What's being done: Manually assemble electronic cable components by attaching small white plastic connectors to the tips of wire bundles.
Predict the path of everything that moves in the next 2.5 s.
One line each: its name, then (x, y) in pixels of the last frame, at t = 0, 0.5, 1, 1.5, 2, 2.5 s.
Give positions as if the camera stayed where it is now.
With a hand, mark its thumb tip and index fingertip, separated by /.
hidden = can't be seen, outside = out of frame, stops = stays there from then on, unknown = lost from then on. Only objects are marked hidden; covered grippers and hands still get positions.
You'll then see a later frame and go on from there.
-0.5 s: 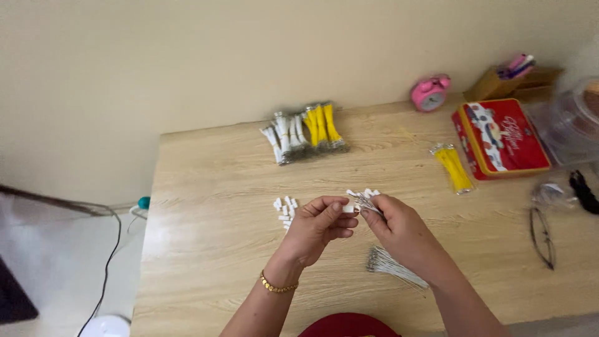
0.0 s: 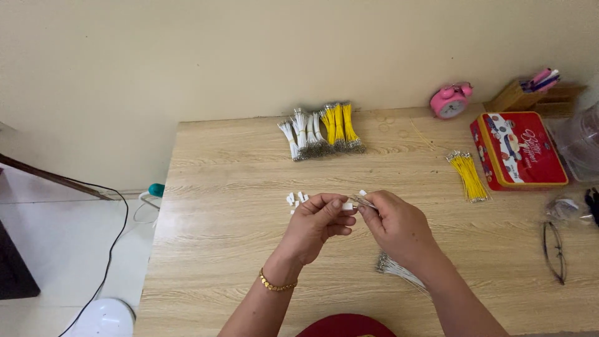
small white plastic connector: (347, 207) (342, 204) (349, 195) hidden hidden hidden
bunch of white wires with connectors: (365, 194) (365, 194) (365, 194) (365, 194) (390, 183) (341, 153)
left hand: (336, 200)/(343, 199) (332, 199)/(338, 197) (314, 197)/(312, 187) (337, 241)/(338, 231) (381, 229)/(390, 214) (338, 202)/(331, 179)
right hand: (362, 208)/(364, 206) (357, 210)/(358, 213) (366, 203)/(366, 205) (382, 207)/(383, 206) (445, 206)/(440, 200) (398, 265)/(398, 257)

